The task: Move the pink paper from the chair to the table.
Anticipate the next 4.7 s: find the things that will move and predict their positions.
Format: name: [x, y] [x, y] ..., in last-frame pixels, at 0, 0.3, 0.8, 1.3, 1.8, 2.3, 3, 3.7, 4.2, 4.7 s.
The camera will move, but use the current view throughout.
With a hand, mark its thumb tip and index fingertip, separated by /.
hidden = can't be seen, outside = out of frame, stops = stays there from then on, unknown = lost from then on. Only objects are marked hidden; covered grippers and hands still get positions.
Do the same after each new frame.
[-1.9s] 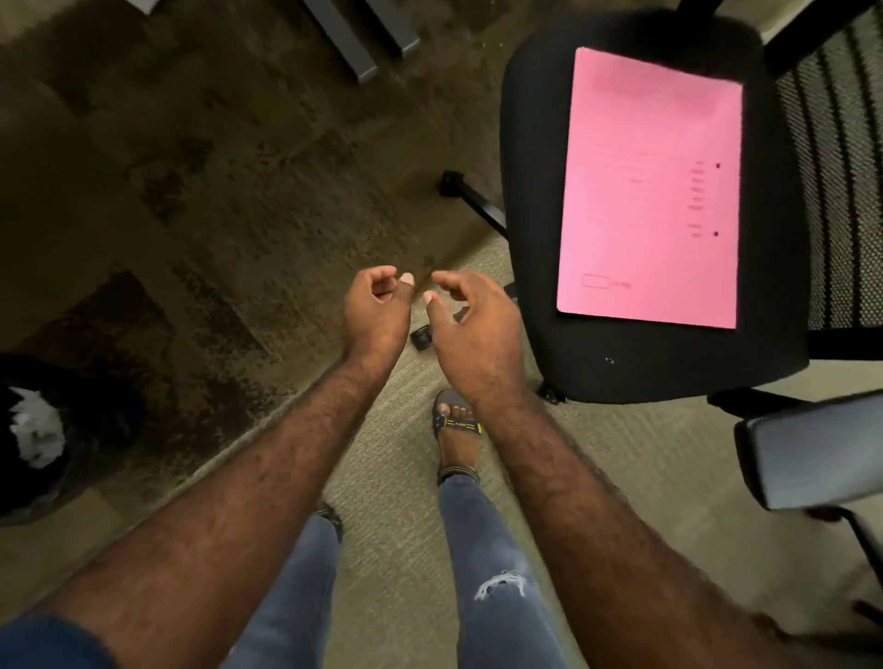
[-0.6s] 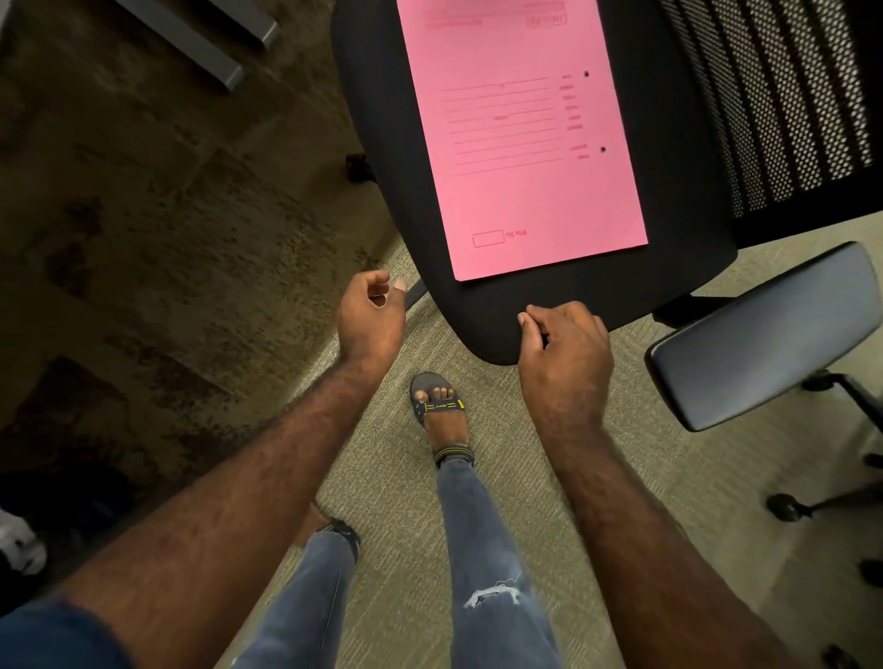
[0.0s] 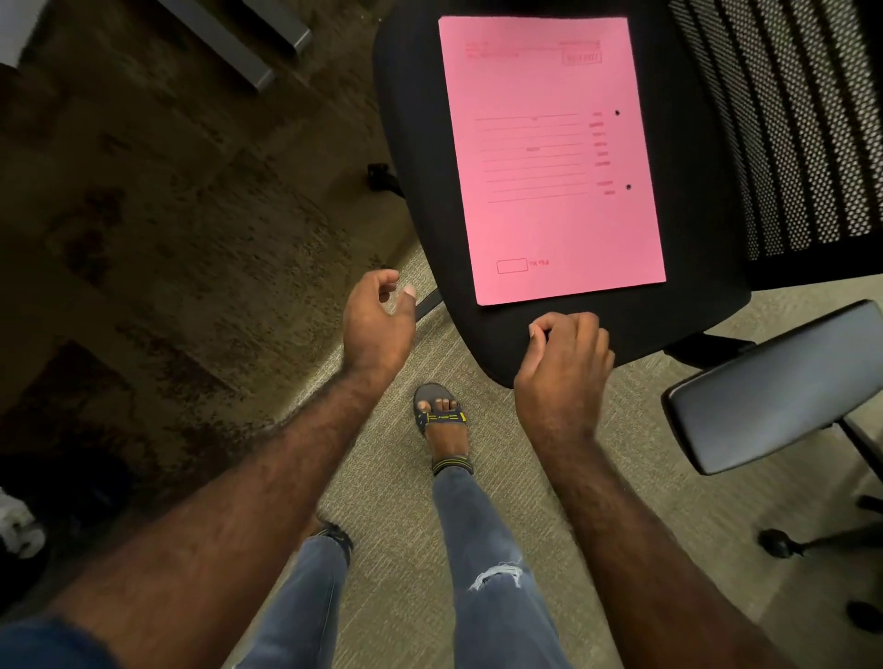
left hand: [408, 288]/[396, 275] [350, 272]/[335, 260] [191, 328]/[175, 320] [17, 442]/[3, 437] outside outside outside outside outside [136, 324]/[116, 312]
right hand: [540, 336]/[542, 333] [509, 306]/[512, 301] [353, 295]/[359, 293] [103, 374]/[114, 365] outside outside outside outside outside [197, 277]/[202, 244]

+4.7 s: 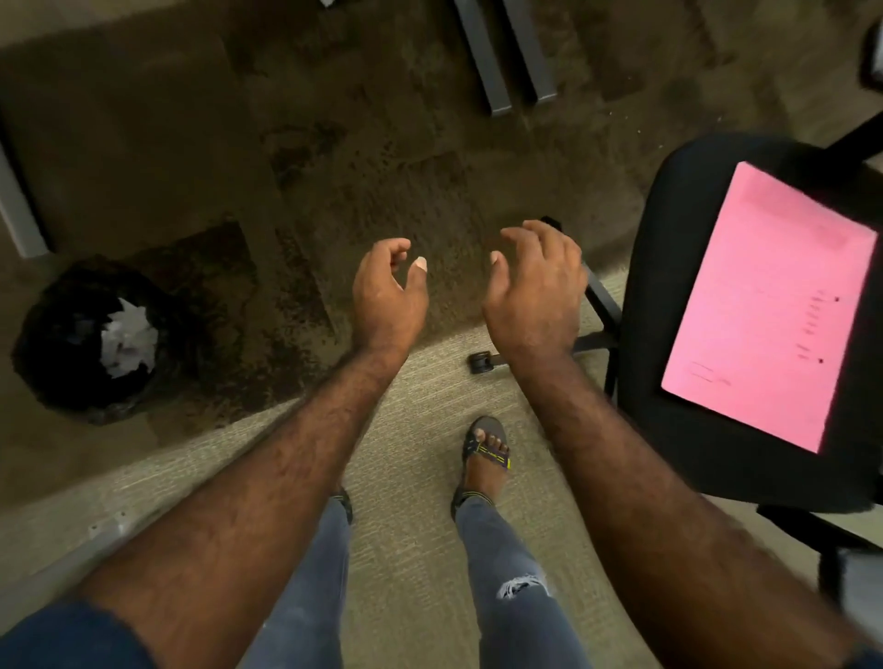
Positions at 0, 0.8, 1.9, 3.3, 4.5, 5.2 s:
pink paper folder: [770, 305] [770, 305] [737, 307] [688, 204] outside outside
left hand: [420, 261]/[410, 244] [665, 268]/[658, 250] [706, 287]/[706, 263] [624, 170]/[636, 138] outside outside
right hand: [501, 256]/[511, 233] [764, 295]/[784, 279] [795, 345]/[840, 335] [803, 234]/outside outside outside

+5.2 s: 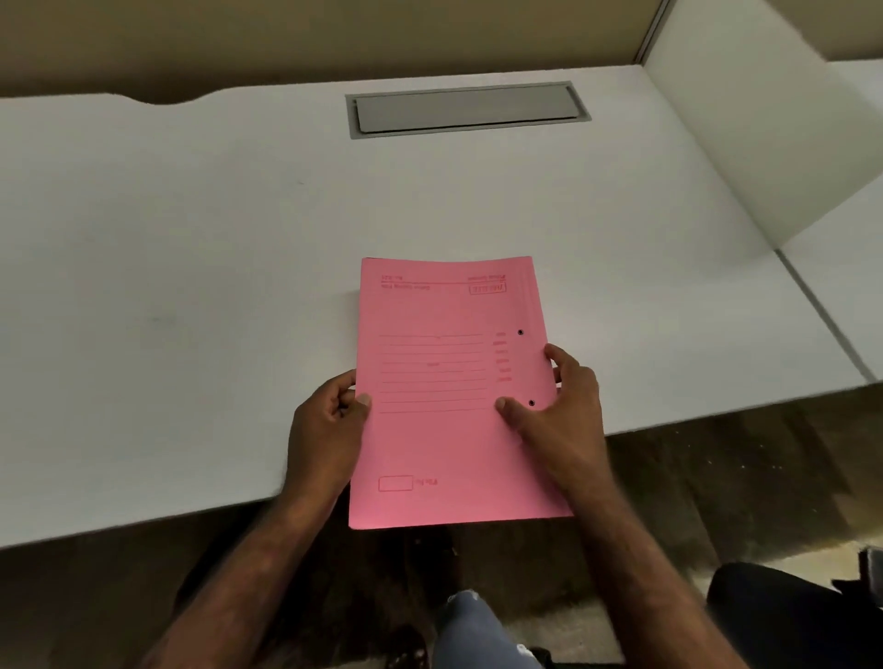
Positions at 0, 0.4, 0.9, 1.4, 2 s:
pink paper folder: [454, 386] [399, 301] [343, 219] [311, 166] [298, 132]
left hand: [362, 394]/[366, 367] [313, 320]/[322, 288] [263, 233]/[265, 213] [240, 176]/[253, 173] [233, 134]/[239, 140]
right hand: [500, 397]/[551, 345] [447, 305]/[487, 252] [385, 224]/[424, 180] [345, 173]/[382, 140] [328, 137]/[364, 108]

